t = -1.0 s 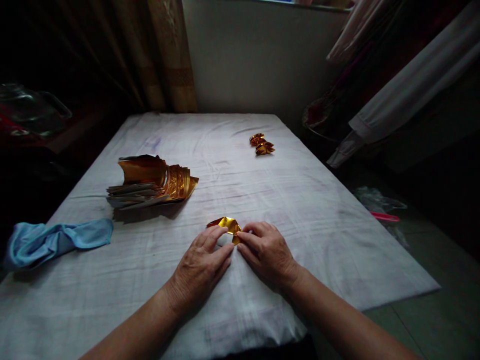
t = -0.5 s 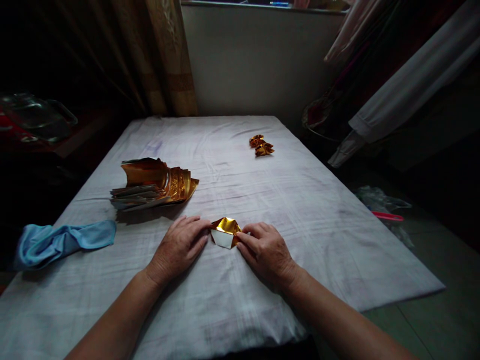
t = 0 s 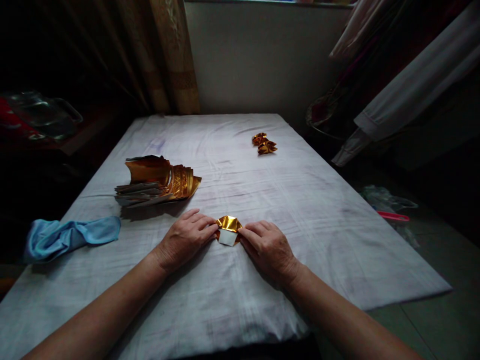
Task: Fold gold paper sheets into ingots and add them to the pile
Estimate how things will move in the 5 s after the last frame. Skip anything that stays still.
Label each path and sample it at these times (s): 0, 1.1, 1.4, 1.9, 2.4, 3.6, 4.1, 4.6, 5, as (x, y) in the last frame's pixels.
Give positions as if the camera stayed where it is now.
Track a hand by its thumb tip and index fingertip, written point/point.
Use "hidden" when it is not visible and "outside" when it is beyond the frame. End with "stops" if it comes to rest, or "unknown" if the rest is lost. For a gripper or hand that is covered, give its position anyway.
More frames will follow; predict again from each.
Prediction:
right hand: (241, 236)/(237, 231) (241, 238)/(238, 239) (242, 240)/(238, 239) (245, 238)/(238, 237) (245, 238)/(238, 237) (244, 223)/(246, 229) (245, 225)/(247, 230) (245, 223)/(246, 227) (234, 237)/(223, 228)

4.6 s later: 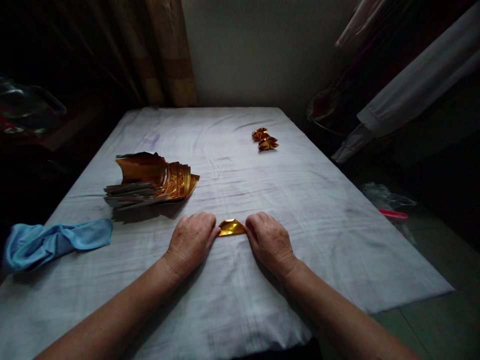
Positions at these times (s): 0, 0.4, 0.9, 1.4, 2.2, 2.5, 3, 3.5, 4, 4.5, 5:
folded gold paper ingot: (232, 228) (231, 227) (231, 228) (232, 227) (226, 223) (225, 225) (224, 227) (230, 226) (222, 224) stops
left hand: (216, 228)/(211, 230) (219, 235)/(226, 230) (214, 238)/(224, 230) (220, 233)/(218, 235) (212, 221)/(208, 229) (213, 219)/(205, 224) (215, 246)/(220, 226) (216, 247)/(220, 226) (214, 246)/(217, 225) (218, 258)/(222, 226) (212, 256)/(215, 226)
right hand: (246, 225)/(247, 228) (234, 240)/(223, 230) (248, 252)/(240, 228) (247, 241)/(241, 223) (237, 216)/(236, 217) (237, 216)/(237, 218) (223, 248)/(221, 223) (236, 238)/(238, 213) (230, 249)/(226, 220) (232, 250)/(224, 220) unknown

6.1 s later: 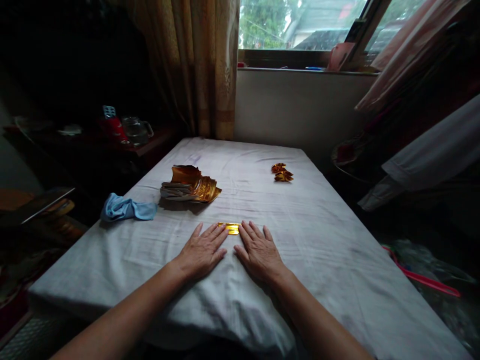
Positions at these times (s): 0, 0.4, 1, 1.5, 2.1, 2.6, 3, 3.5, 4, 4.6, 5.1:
left hand: (226, 251)/(229, 232) (218, 229)/(217, 222) (217, 228)/(220, 229) (220, 229)/(227, 224) (225, 226)/(227, 227) (224, 225)/(228, 225) (221, 225)/(229, 223) (223, 226)/(231, 226) (223, 224)/(231, 225) (221, 228)/(230, 213) (229, 232)/(228, 230)
right hand: (236, 246)/(238, 227) (240, 238)/(237, 227) (242, 235)/(240, 223) (244, 235)/(242, 223) (245, 234)/(243, 222) (247, 232)/(244, 219) (246, 232)/(243, 224) (243, 231)/(241, 228) (245, 230)/(242, 231) (247, 226)/(249, 221) (247, 224)/(246, 226)

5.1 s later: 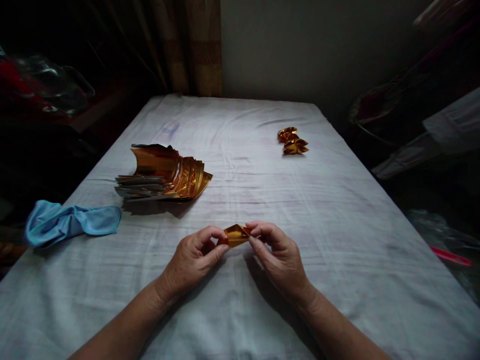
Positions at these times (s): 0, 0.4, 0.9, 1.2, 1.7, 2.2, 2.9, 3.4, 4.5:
folded gold paper ingot: (235, 236) (234, 238) (234, 239) (231, 237) (231, 235) (233, 240) (233, 236) (234, 233) (234, 211)
left hand: (226, 247)/(224, 241) (221, 242)/(223, 242) (223, 242)/(220, 247) (223, 238)/(218, 241) (225, 241)/(222, 242) (225, 239)/(219, 233) (228, 243)/(224, 232) (217, 234)/(221, 226) (218, 208)/(215, 217)
right hand: (252, 236)/(250, 238) (244, 243)/(244, 230) (247, 240)/(247, 241) (243, 246)/(241, 240) (246, 247)/(239, 248) (248, 242)/(248, 235) (246, 248)/(240, 236) (250, 242)/(240, 232) (250, 207)/(242, 214)

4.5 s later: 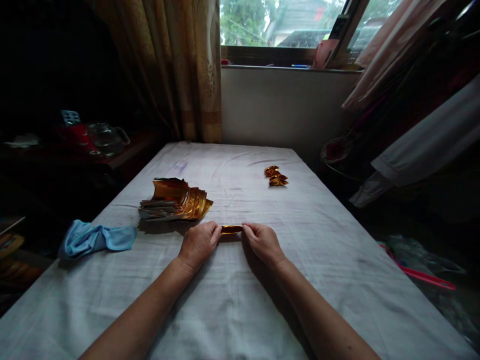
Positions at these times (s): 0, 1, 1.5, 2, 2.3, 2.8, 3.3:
folded gold paper ingot: (232, 230) (229, 232) (228, 233) (231, 234) (230, 233) (241, 218) (264, 209)
right hand: (244, 226)/(238, 233) (242, 233)/(240, 242) (239, 233)/(238, 243) (241, 233)/(242, 244) (242, 233)/(243, 244) (255, 220)/(255, 229) (276, 210)/(277, 215)

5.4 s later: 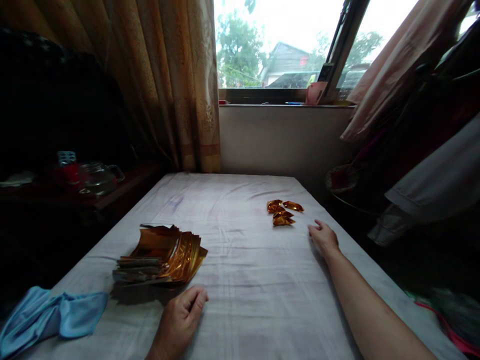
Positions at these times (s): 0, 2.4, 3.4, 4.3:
left hand: (205, 291)/(203, 308) (75, 324)/(81, 293) (144, 269)/(147, 266) (158, 277)/(161, 273)
right hand: (307, 223)/(311, 219) (299, 290)/(290, 282) (299, 294)/(292, 286) (299, 296)/(293, 288)

